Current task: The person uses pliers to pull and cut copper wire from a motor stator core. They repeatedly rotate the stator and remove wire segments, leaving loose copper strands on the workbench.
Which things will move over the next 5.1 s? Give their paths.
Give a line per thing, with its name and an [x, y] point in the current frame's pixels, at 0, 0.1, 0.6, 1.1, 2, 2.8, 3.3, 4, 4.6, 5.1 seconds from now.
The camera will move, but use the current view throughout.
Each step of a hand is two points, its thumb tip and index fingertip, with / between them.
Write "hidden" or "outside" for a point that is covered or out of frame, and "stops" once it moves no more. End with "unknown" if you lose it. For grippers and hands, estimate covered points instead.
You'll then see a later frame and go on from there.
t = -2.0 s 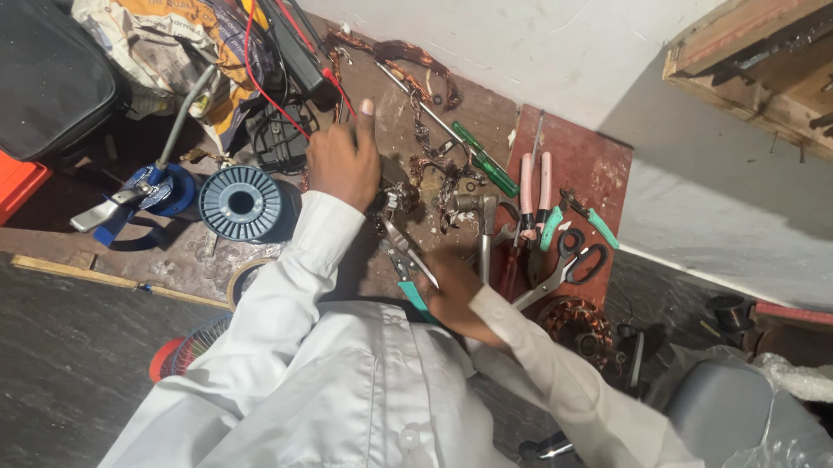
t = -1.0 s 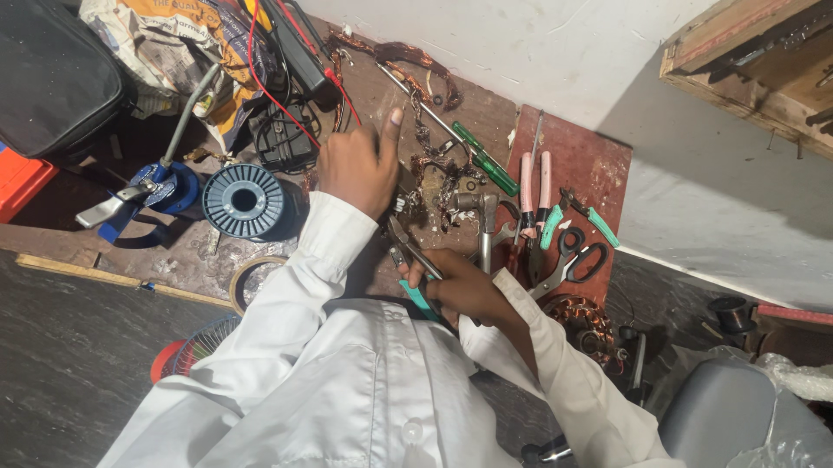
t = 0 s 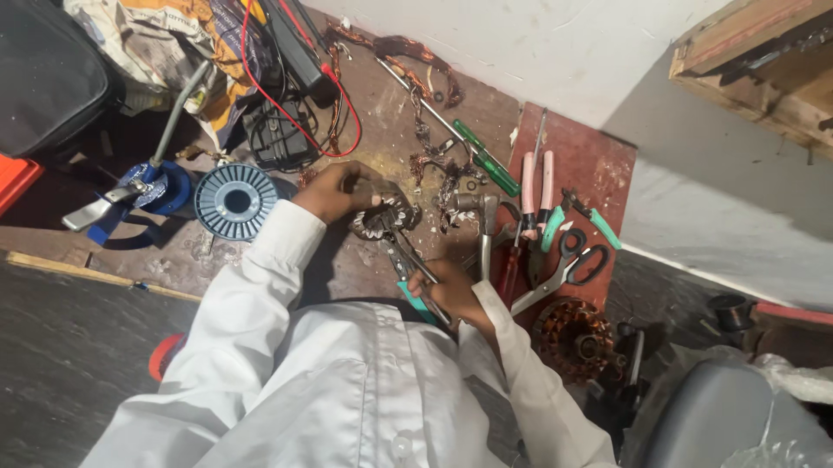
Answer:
motor stator core: [381, 214] [383, 214] [387, 191] [388, 191] [390, 191] [385, 197] stops
metal pliers: [415, 263] [417, 258] [443, 248] [425, 241] [423, 231] [436, 253] [403, 246] [410, 259] [407, 225] [407, 225]
left hand: [388, 199]/[389, 174] [388, 203]/[390, 178] [393, 207]/[389, 180] [383, 177]/[368, 188] [369, 160]/[364, 186] [363, 166]/[358, 187] [366, 173]/[363, 191] [360, 171]/[359, 193] [363, 171]/[363, 183] [365, 175]/[362, 194]
right hand: [429, 290]/[412, 289] [432, 293]/[415, 292] [444, 294]/[449, 278] [430, 274]/[436, 235] [435, 269]/[429, 225] [438, 275]/[435, 237] [422, 268]/[412, 248] [421, 276]/[434, 256] [480, 123]/[478, 106] [472, 140]/[472, 124]

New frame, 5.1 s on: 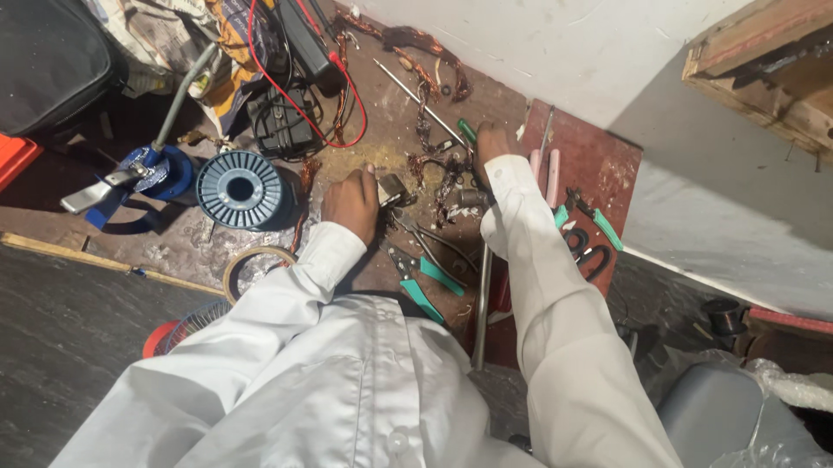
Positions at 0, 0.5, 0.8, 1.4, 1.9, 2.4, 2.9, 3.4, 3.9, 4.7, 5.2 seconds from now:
motor stator core: [389, 190] [387, 183] [384, 185] [384, 185] [384, 182] [384, 181] [387, 177] [388, 180] [389, 182] [385, 187] [362, 199]
short green screwdriver: [466, 130] [440, 222] [421, 232] [401, 228] [399, 225] [398, 220] [397, 215] [398, 216] [399, 216] [393, 216] [451, 188]
left hand: [370, 168]/[366, 187] [364, 157]/[364, 179] [360, 156]/[361, 178] [360, 158]/[361, 181] [360, 155]/[362, 179] [361, 153]/[362, 177] [363, 152]/[365, 176] [367, 152]/[365, 174] [369, 153]/[367, 173] [367, 150]/[365, 176] [329, 139]/[337, 170]
right hand: [479, 136]/[480, 120] [432, 221]/[446, 219] [420, 243]/[425, 232] [404, 238]/[407, 239] [401, 227]/[406, 236] [401, 226]/[406, 233] [399, 226]/[404, 227] [403, 229]/[408, 229] [407, 226]/[404, 224] [406, 226]/[408, 226] [445, 210]/[455, 202]

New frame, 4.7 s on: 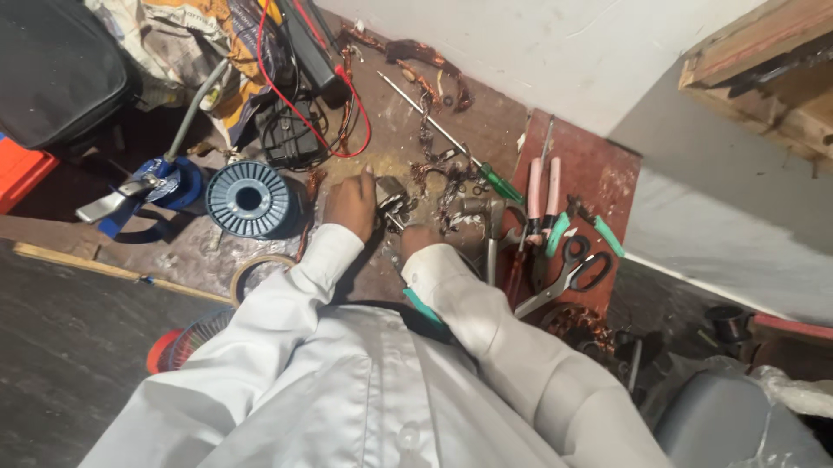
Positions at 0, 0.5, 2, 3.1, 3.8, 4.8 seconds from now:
motor stator core: [389, 195] [367, 207] [375, 217] [354, 218] [356, 223] [377, 192]
metal pliers: [430, 230] [430, 230] [428, 269] [416, 253] [402, 247] [422, 223]
short green screwdriver: [397, 224] [454, 195] [462, 162] stops
left hand: [373, 160]/[370, 185] [336, 149]/[343, 180] [379, 191]/[350, 161] [367, 232]/[350, 179] [362, 256]/[347, 184] [370, 125]/[367, 124]
right hand: [410, 234]/[411, 234] [448, 218]/[458, 209] [435, 313]/[415, 273] [443, 293]/[423, 250] [428, 275]/[436, 253] [422, 258]/[424, 257]

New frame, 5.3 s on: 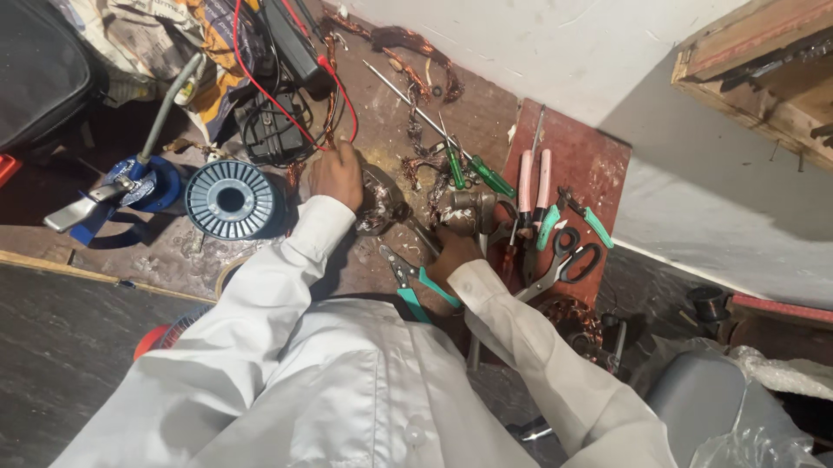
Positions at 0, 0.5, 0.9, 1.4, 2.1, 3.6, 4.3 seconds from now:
motor stator core: [377, 200] [370, 222] [381, 223] [375, 196] [438, 194] [381, 140] [411, 179]
metal pliers: [423, 237] [436, 247] [448, 264] [438, 222] [482, 272] [442, 205] [504, 189]
left hand: [350, 135]/[346, 142] [342, 181]/[362, 183] [370, 176]/[364, 196] [346, 149]/[353, 171] [409, 185]/[375, 69] [370, 123]/[364, 118] [399, 132]/[414, 156]
right hand: [433, 260]/[436, 241] [447, 279]/[448, 253] [453, 288]/[450, 266] [447, 245]/[450, 227] [473, 307]/[455, 278] [463, 230]/[464, 206] [524, 179]/[566, 168]

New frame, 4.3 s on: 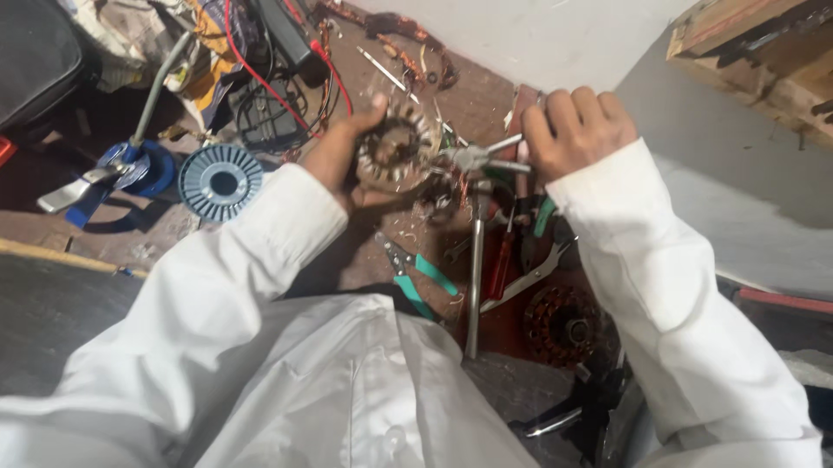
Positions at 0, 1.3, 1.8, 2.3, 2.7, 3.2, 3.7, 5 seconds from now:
motor stator core: [397, 149] [397, 159] [397, 177] [365, 174] [351, 134] [366, 133] [400, 150] [413, 159]
metal pliers: [488, 156] [469, 179] [490, 195] [446, 248] [457, 221] [501, 256] [499, 233] [483, 236]
left hand: [382, 101]/[400, 127] [365, 89]/[389, 130] [369, 129]/[392, 155] [286, 111]/[348, 107] [266, 80]/[319, 99] [350, 138]/[346, 101] [409, 188]/[398, 123] [426, 195]/[419, 145]
right hand: [508, 145]/[549, 131] [490, 173]/[502, 171] [510, 201]/[523, 179] [440, 281]/[426, 243] [465, 271]/[451, 222] [517, 318]/[484, 257] [510, 286]/[477, 256] [484, 266]/[480, 251]

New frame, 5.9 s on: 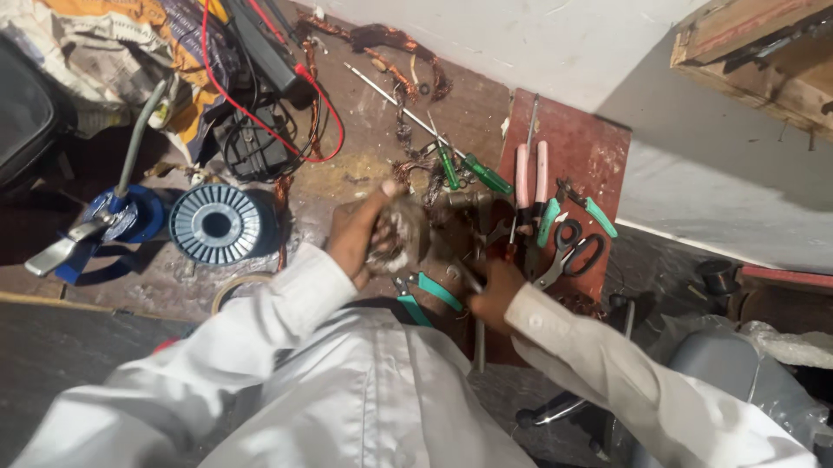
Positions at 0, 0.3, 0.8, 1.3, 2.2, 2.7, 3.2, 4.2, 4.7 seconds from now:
motor stator core: [397, 234] [401, 216] [408, 220] [419, 204] [429, 225] [378, 215] [370, 232] [395, 193] [405, 197]
metal pliers: [463, 270] [463, 248] [463, 237] [478, 207] [453, 265] [440, 256] [450, 265] [472, 226] [456, 235]
left hand: [394, 187]/[390, 209] [376, 162]/[375, 203] [377, 171]/[388, 203] [397, 180]/[410, 182] [458, 243]/[428, 195] [420, 161]/[372, 184] [409, 195]/[382, 227] [377, 138]/[376, 169] [386, 147]/[370, 185]
right hand: [475, 299]/[467, 279] [466, 264]/[466, 235] [462, 250]/[472, 219] [496, 210]/[509, 198] [459, 293]/[465, 271] [463, 290]/[456, 260] [470, 291]/[465, 251] [491, 278]/[489, 241] [475, 281]/[482, 241]

